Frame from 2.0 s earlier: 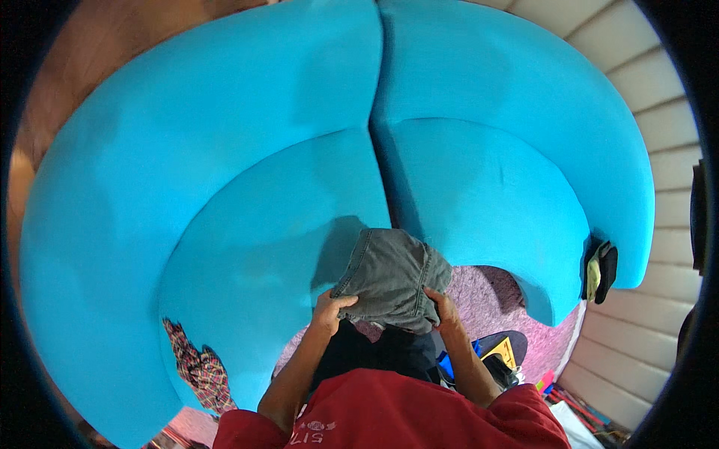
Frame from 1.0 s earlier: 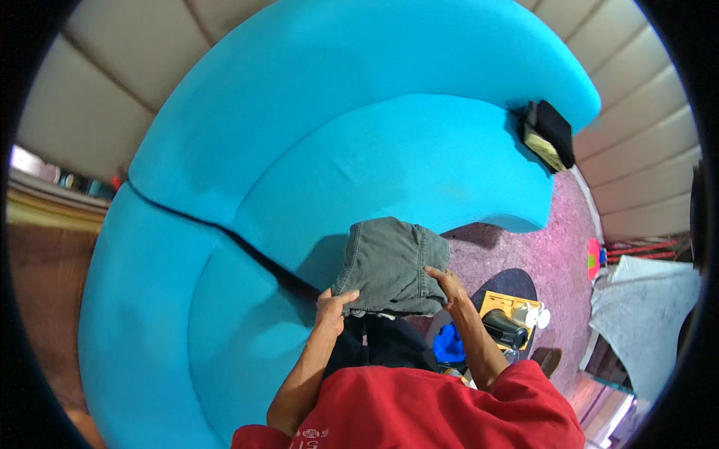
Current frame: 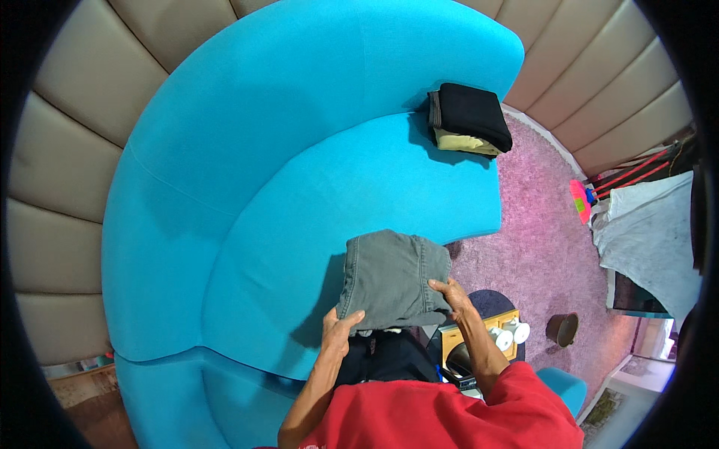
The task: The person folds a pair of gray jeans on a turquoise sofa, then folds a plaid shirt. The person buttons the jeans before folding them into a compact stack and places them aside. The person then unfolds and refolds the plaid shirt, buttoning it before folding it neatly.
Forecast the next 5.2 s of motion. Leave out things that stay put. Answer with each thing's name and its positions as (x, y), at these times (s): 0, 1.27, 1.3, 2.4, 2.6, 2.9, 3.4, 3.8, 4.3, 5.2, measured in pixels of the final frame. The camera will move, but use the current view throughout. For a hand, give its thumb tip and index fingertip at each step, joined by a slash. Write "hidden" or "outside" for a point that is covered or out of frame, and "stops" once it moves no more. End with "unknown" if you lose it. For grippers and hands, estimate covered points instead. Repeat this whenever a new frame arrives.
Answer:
folded gray jeans: (394, 278) (477, 90) (474, 94) (459, 84) (459, 89) (454, 96) (456, 101) (459, 113) (441, 112) hidden
left hand: (362, 314)/(356, 297) (460, 134)/(453, 134) (457, 137)/(449, 138) (462, 117)/(453, 100) (467, 117)/(458, 99) (475, 118)/(462, 101) (485, 140)/(473, 121) (451, 173)/(440, 155) (390, 207)/(384, 206) (298, 333)/(300, 328)
right hand: (430, 282)/(427, 278) (499, 121)/(497, 123) (496, 126)/(495, 129) (471, 116)/(472, 99) (476, 116)/(478, 101) (467, 107)/(467, 95) (478, 120)/(476, 108) (477, 117)/(476, 106) (428, 191)/(421, 189) (289, 294)/(292, 296)

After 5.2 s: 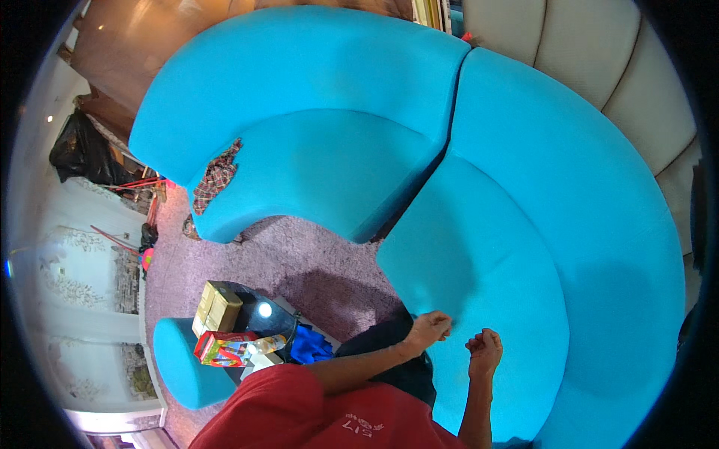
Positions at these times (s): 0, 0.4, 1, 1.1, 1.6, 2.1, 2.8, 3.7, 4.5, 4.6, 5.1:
plaid shirt with gray lining: (216, 177) (216, 177) (216, 177) (216, 177) (216, 177) (216, 177) (223, 160) (265, 153) (267, 168) stops
left hand: (450, 321)/(451, 321) (429, 268)/(430, 275) (312, 202)/(315, 205) (300, 207)/(304, 209) (260, 193)/(263, 194) (239, 180)/(231, 174) (261, 170)/(261, 167) (285, 165)/(286, 162) (271, 166)/(273, 162) (270, 171)/(272, 167) (271, 178)/(273, 166)
right hand: (488, 332)/(484, 332) (463, 304)/(461, 307) (389, 221)/(388, 222) (377, 207)/(376, 209) (321, 185)/(322, 187) (282, 162)/(282, 164) (279, 159)/(281, 164) (300, 159)/(301, 160) (288, 173)/(288, 161) (288, 180)/(287, 173) (282, 180)/(283, 180)

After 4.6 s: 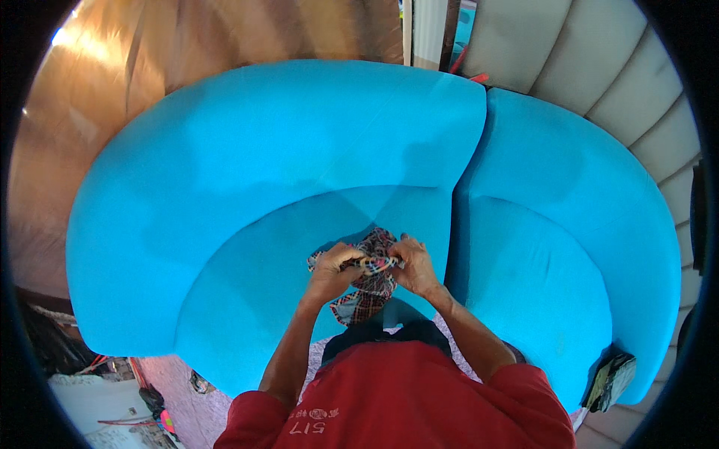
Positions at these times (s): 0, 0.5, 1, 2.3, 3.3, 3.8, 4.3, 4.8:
plaid shirt with gray lining: (368, 273) (364, 269) (360, 241) (350, 222) (377, 245) (384, 240) (378, 238) (370, 240)
left hand: (363, 272)/(364, 261) (362, 280)/(350, 257) (363, 240)/(356, 220) (336, 218)/(334, 207) (363, 250)/(368, 244) (361, 232)/(365, 233) (357, 208)/(361, 208) (343, 210)/(347, 211)
right hand: (396, 266)/(393, 256) (391, 272)/(398, 272) (372, 215)/(369, 217) (378, 200)/(384, 205) (408, 236)/(412, 236) (423, 220)/(425, 218) (374, 270)/(379, 238) (387, 256)/(381, 238)

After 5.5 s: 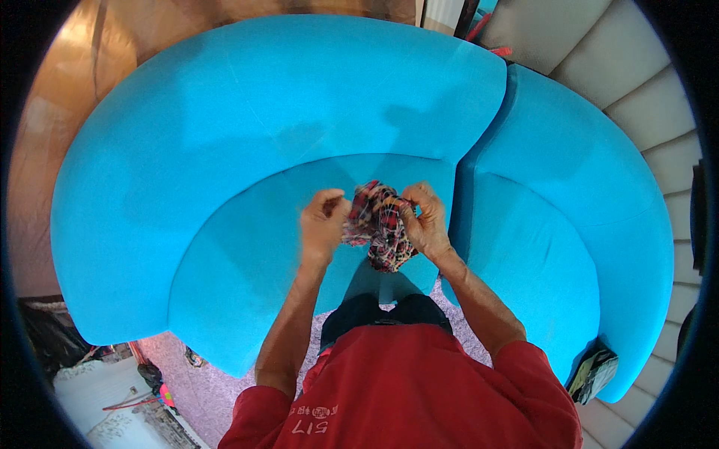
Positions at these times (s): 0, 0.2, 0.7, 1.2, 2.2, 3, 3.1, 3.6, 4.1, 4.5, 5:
plaid shirt with gray lining: (380, 224) (394, 221) (392, 234) (381, 234) (370, 230) (427, 192) (437, 202) (477, 227) (493, 250) (497, 255) (554, 290)
left hand: (351, 204)/(348, 195) (394, 218)/(383, 197) (375, 201)/(373, 207) (355, 211)/(359, 217) (290, 194)/(300, 210) (292, 155)/(296, 161) (321, 161)/(321, 170) (458, 214)/(446, 216) (430, 298)/(426, 271) (471, 264)/(470, 258) (581, 293)/(579, 288)
right hand: (401, 202)/(404, 201) (399, 197)/(404, 201) (385, 237)/(391, 226) (395, 227)/(395, 220) (454, 248)/(448, 237) (603, 179)/(601, 166) (598, 182)/(595, 171) (620, 207)/(619, 198) (598, 239)/(599, 233) (614, 281)/(613, 276) (619, 297)/(615, 298)

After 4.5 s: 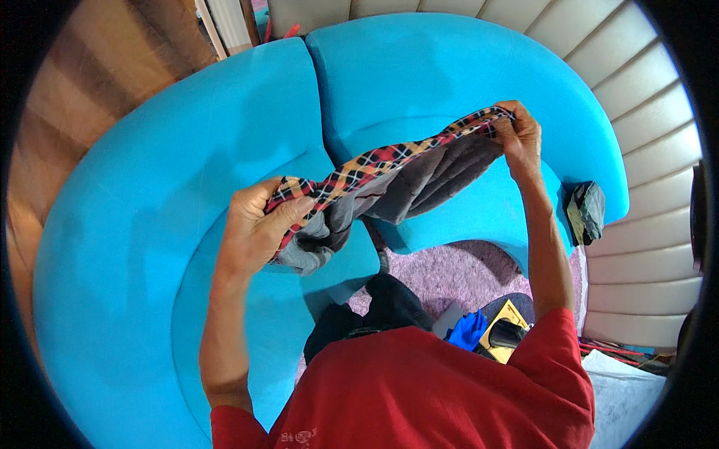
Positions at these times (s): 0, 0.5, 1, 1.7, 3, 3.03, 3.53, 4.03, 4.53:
plaid shirt with gray lining: (373, 185) (459, 175) (521, 150) (487, 175) (530, 152) (522, 154) (476, 189) stops
left hand: (308, 202)/(307, 198) (466, 148)/(462, 147) (526, 122)/(524, 122) (477, 146)/(469, 150) (526, 160)/(519, 160) (513, 163)/(506, 163) (429, 221)/(417, 219) (423, 223)/(420, 229) (494, 238)/(488, 233)
right hand: (495, 113)/(491, 111) (530, 129)/(527, 132) (590, 121)/(587, 122) (547, 148)/(546, 146) (535, 80)/(534, 78) (521, 82)/(520, 79) (497, 192)/(496, 193) (500, 264)/(498, 266) (495, 259)/(498, 263)

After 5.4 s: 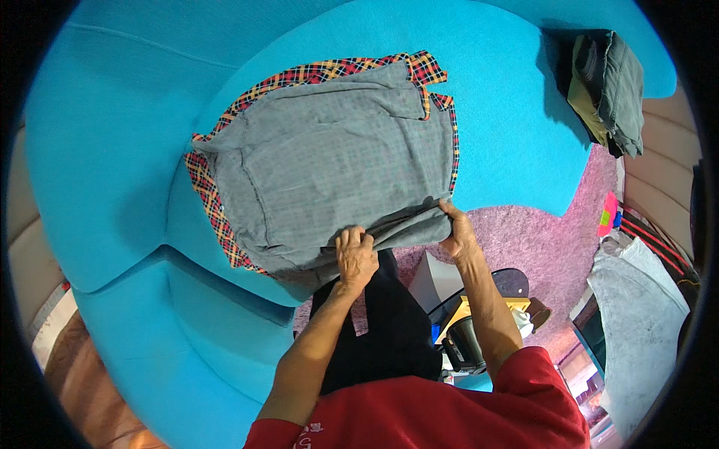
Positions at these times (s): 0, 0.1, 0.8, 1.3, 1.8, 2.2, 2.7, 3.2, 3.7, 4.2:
plaid shirt with gray lining: (326, 166) (324, 167) (318, 161) (319, 160) (318, 162) (313, 160) (319, 155) stops
left hand: (371, 248)/(370, 240) (366, 243)/(362, 233) (314, 248)/(305, 246) (294, 252)/(301, 257) (280, 263)/(279, 262) (244, 224)/(246, 232) (261, 192)/(258, 190) (253, 162)/(250, 162) (261, 126)/(255, 103) (263, 143)/(260, 138)
right hand: (440, 201)/(433, 201) (446, 201)/(438, 200) (415, 215)/(422, 214) (430, 219)/(422, 223) (446, 231)/(439, 234) (499, 200)/(496, 201) (442, 146)/(442, 144) (420, 105)/(427, 104) (446, 107)/(447, 100) (412, 76)/(405, 64)

